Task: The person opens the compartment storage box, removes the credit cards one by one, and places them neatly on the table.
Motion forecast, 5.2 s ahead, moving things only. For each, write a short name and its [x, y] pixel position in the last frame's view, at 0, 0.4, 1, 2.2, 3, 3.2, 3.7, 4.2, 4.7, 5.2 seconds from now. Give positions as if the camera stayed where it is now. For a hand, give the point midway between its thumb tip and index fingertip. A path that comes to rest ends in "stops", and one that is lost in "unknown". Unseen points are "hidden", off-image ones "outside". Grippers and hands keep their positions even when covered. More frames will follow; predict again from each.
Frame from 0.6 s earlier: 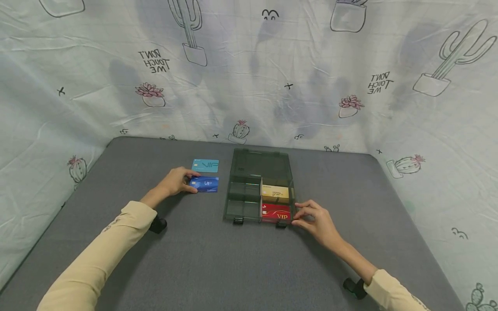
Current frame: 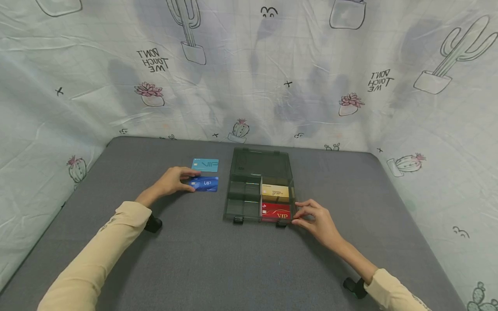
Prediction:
left hand: [192, 182] [191, 182] [191, 179] [231, 191] [257, 208] [263, 209] [267, 210] [269, 209] stops

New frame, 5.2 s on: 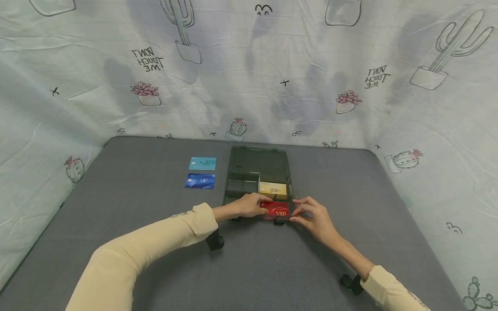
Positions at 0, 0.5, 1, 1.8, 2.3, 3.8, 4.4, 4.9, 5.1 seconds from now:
red VIP card: [274, 210] [274, 209] [275, 210] [269, 203] [269, 205] [251, 201] [242, 203] [234, 205] [229, 204]
left hand: [268, 208] [269, 209] [270, 208] [263, 194] [264, 204] [242, 201] [233, 203] [224, 205] [220, 203]

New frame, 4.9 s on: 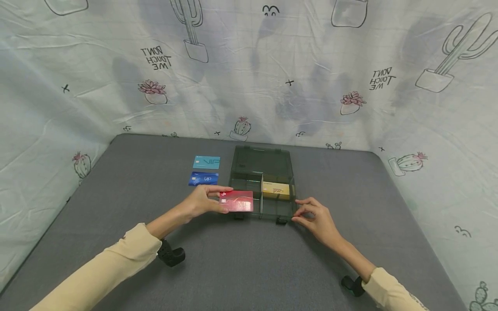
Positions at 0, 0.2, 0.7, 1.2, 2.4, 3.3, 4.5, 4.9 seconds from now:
red VIP card: [237, 201] [232, 200] [223, 201] [212, 200] [195, 202] [199, 201] stops
left hand: [227, 201] [223, 200] [213, 199] [201, 199] [185, 201] [190, 199] stops

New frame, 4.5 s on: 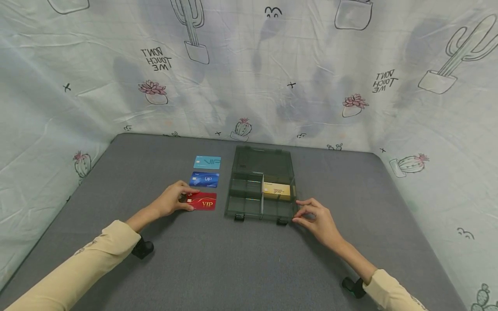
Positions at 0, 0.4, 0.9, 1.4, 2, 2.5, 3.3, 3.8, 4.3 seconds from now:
left hand: [192, 201] [191, 202] [190, 202] [189, 201] [189, 201] [188, 199] [213, 186] [241, 187] [263, 183]

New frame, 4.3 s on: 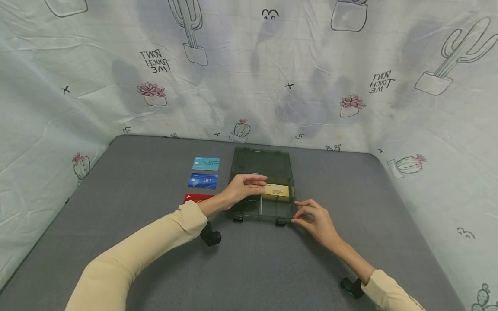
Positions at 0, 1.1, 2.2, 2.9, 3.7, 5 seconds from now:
left hand: [263, 186] [266, 190] [271, 190] [265, 194] [267, 186] [275, 186]

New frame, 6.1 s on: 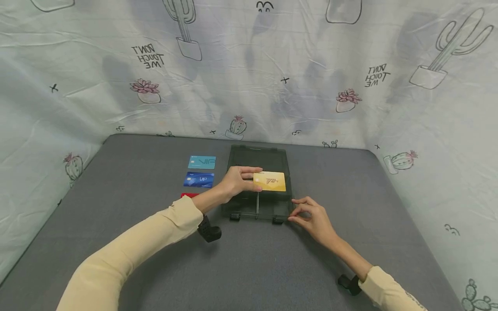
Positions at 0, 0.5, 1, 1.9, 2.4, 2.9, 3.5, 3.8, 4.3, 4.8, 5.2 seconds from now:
gold card: [269, 181] [261, 188] [251, 195] [234, 200] [221, 213] [213, 224] [201, 234] [195, 233] [189, 232] [186, 230] [184, 229]
left hand: [260, 181] [252, 188] [241, 196] [223, 201] [210, 213] [201, 222] [190, 233] [184, 232] [177, 232] [174, 232] [172, 230]

